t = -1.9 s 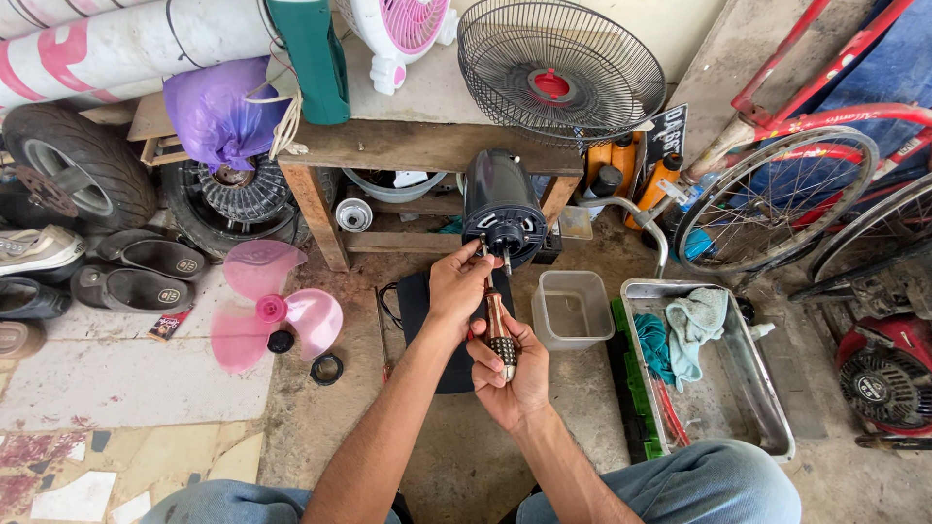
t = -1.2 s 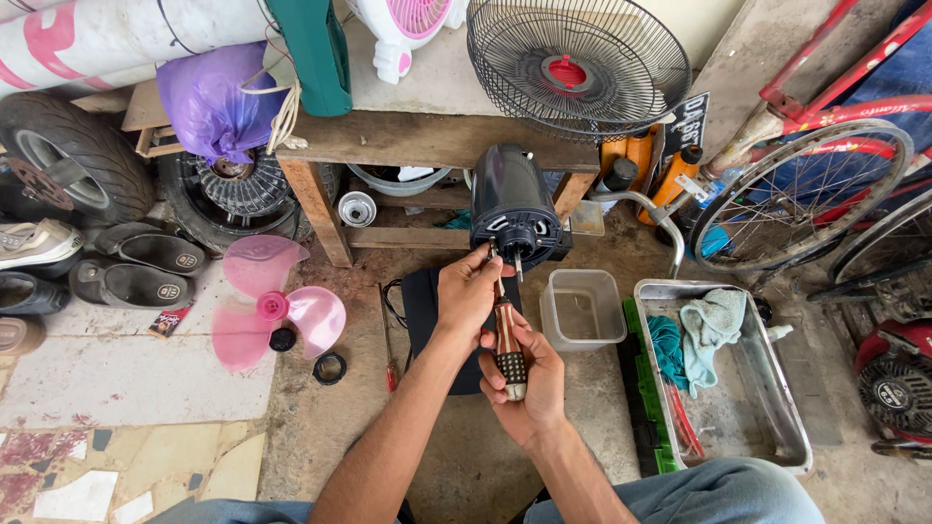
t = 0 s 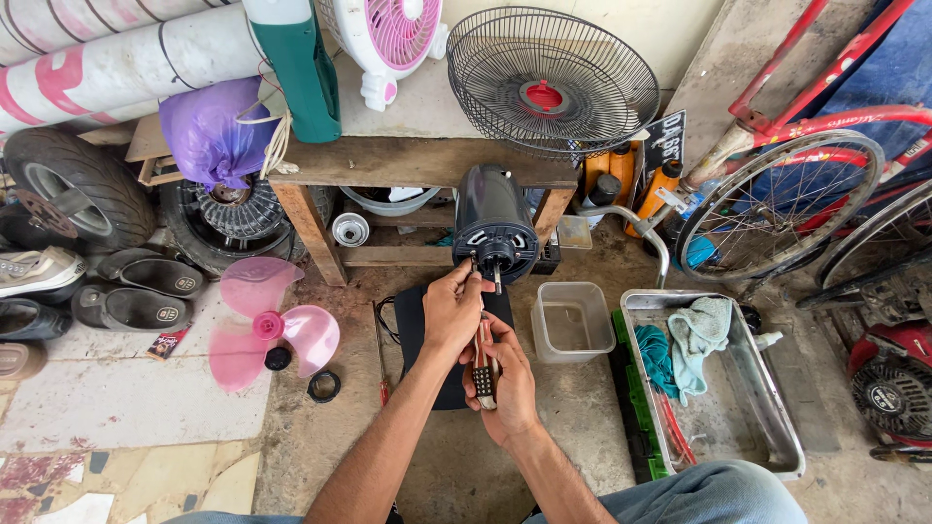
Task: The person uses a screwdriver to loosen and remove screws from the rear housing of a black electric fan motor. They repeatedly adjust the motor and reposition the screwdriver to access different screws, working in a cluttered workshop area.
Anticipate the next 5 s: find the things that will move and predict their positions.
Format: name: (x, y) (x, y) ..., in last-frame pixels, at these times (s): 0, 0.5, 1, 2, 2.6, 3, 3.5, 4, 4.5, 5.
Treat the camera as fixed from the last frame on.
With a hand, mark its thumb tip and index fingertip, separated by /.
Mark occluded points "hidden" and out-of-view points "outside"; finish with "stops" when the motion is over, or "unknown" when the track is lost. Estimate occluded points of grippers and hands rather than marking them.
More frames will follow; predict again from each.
left hand: (477, 275)/(475, 254) (478, 272)/(472, 256) (478, 273)/(475, 257) (478, 267)/(482, 261) (475, 262)/(480, 264) (476, 260)/(476, 276) (485, 269)/(480, 285) stops
right hand: (491, 345)/(477, 319) (494, 341)/(481, 316) (496, 339)/(481, 316) (501, 331)/(480, 326) (486, 329)/(469, 332) (493, 315)/(476, 319) (482, 321)/(478, 329) (495, 318)/(470, 324) (491, 313)/(468, 323) (478, 314)/(480, 327)

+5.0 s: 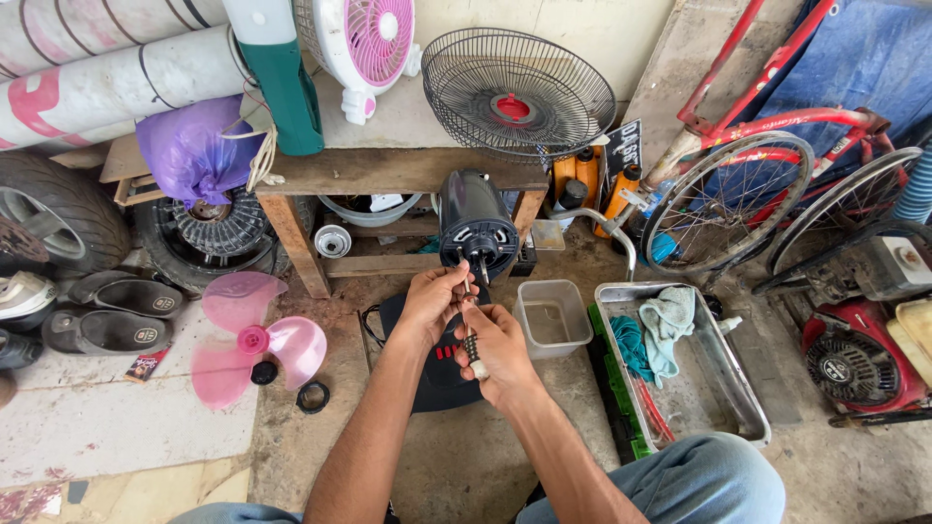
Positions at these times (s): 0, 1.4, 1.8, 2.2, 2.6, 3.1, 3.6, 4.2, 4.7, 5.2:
screwdriver with studded brown handle: (469, 329) (476, 317) (477, 315) (473, 313) (470, 319) (467, 305) (473, 315) (468, 308) (456, 327) (467, 322)
left hand: (464, 261)/(470, 277) (464, 257)/(466, 275) (469, 190)/(449, 215) (477, 193)/(439, 216) (475, 197)/(426, 215) (473, 193)/(412, 222) (438, 212)/(434, 241) (449, 258)/(457, 279) (461, 265)/(460, 279) (453, 263)/(467, 273)
right hand: (467, 305)/(470, 316) (483, 300)/(464, 300) (486, 299)/(463, 303) (480, 296)/(460, 304) (474, 300)/(459, 310) (461, 315)/(472, 316) (478, 298)/(466, 301) (463, 326)/(484, 301) (466, 318)/(449, 331) (474, 309)/(458, 314)

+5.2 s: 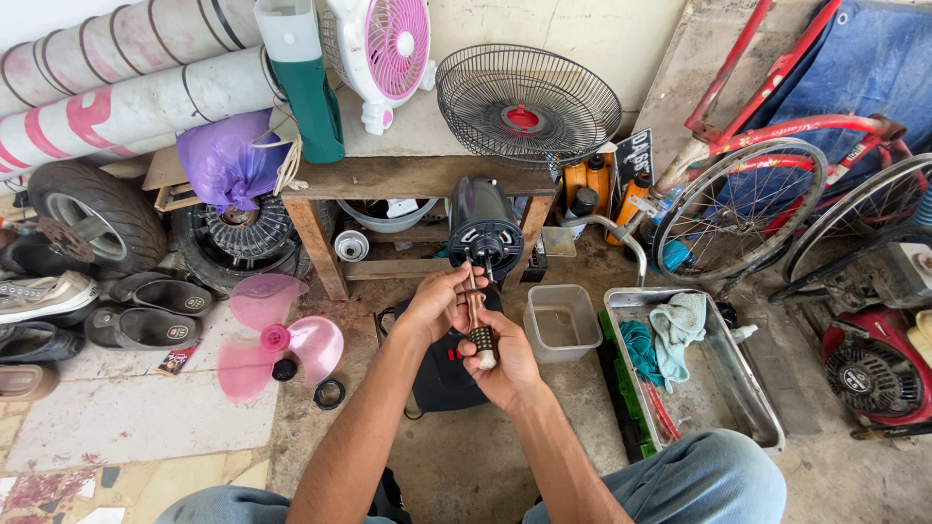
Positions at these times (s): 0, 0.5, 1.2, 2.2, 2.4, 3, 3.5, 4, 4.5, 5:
right hand: (483, 306)/(467, 311) (454, 322)/(466, 319) (471, 306)/(472, 320) (470, 304)/(480, 303) (466, 300)/(473, 313) (480, 309)/(483, 306) (480, 300)/(475, 313) (480, 301)/(460, 303) (475, 305)/(471, 316) (483, 296)/(461, 307)

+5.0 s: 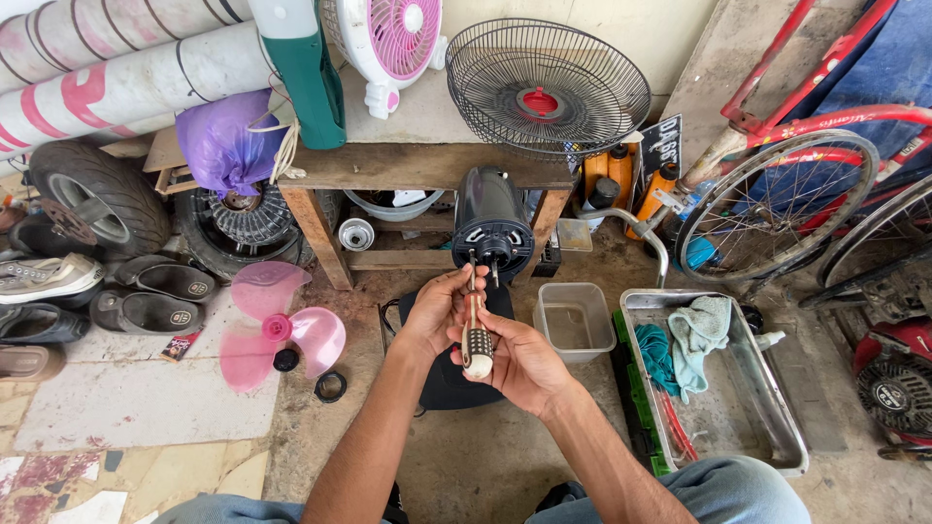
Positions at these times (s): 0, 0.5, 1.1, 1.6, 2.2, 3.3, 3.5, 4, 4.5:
screwdriver with studded brown handle: (475, 325) (487, 333) (491, 334) (539, 302) (522, 286) stops
left hand: (466, 264)/(484, 272) (475, 266)/(481, 283) (467, 264)/(479, 272) (457, 247)/(453, 244) (468, 255)/(463, 256) (462, 248)/(471, 267) (472, 243)/(470, 263) (468, 246)/(472, 271) (469, 246)/(470, 262)
right hand: (486, 309)/(461, 319) (480, 305)/(468, 326) (483, 309)/(487, 327) (510, 299)/(510, 310) (492, 278)/(488, 291) stops

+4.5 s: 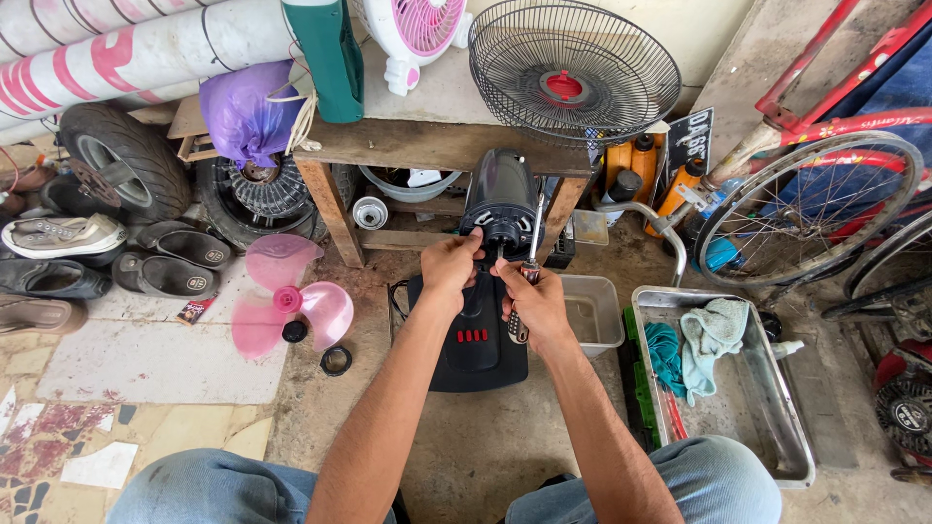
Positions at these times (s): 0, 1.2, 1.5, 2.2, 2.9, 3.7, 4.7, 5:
screwdriver with studded brown handle: (527, 275) (527, 275) (534, 266) (416, 233) (403, 191) (406, 247) (522, 311) (529, 315)
small metal screw: hidden hidden hidden (356, 179) (362, 141) stops
left hand: (480, 231)/(481, 247) (475, 248)/(474, 258) (451, 241)/(446, 244) (363, 184)/(350, 182) (364, 153)/(357, 151) (399, 172)/(404, 180) (517, 262)/(522, 277) (523, 276)/(533, 285)
right hand: (501, 262)/(493, 275) (500, 262)/(496, 275) (502, 257)/(512, 267) (412, 216)/(405, 213) (398, 182)/(394, 180) (400, 223)/(393, 223) (531, 308)/(528, 294) (541, 312)/(535, 302)

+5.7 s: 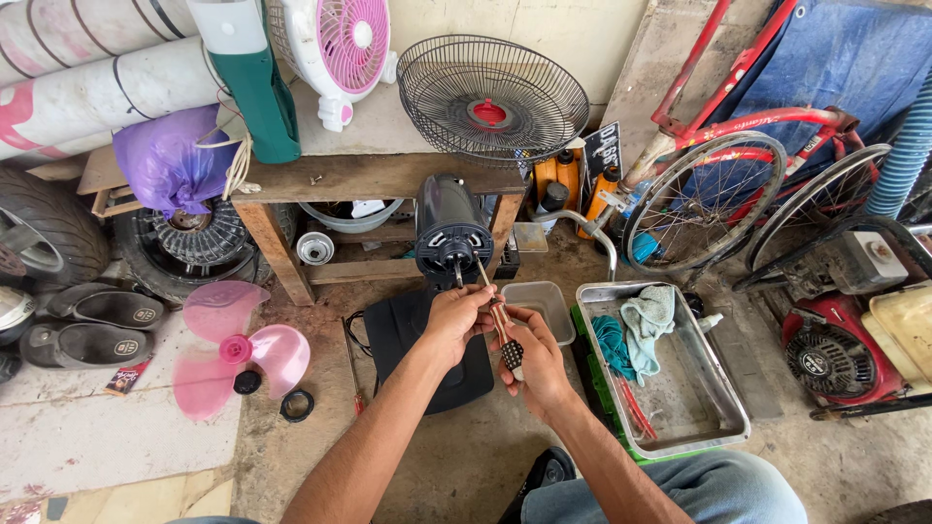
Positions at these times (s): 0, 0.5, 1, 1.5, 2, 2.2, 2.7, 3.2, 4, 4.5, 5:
left hand: (489, 288)/(498, 295) (458, 264)/(469, 281) (462, 263)/(461, 288) (464, 267)/(465, 295) (465, 272)/(459, 297) (466, 271)/(461, 295) (461, 244)/(451, 281) (460, 240)/(468, 265) (466, 241)/(472, 264) (464, 242)/(471, 274) (471, 202)/(420, 169)
right hand: (513, 322)/(502, 311) (510, 307)/(487, 310) (501, 309)/(494, 320) (508, 293)/(483, 293) (481, 318)/(487, 294) (487, 311)/(484, 300) (499, 308)/(493, 303) (494, 299)/(484, 280) (486, 309)/(489, 283) (488, 317)/(497, 295) (499, 302)/(484, 290)

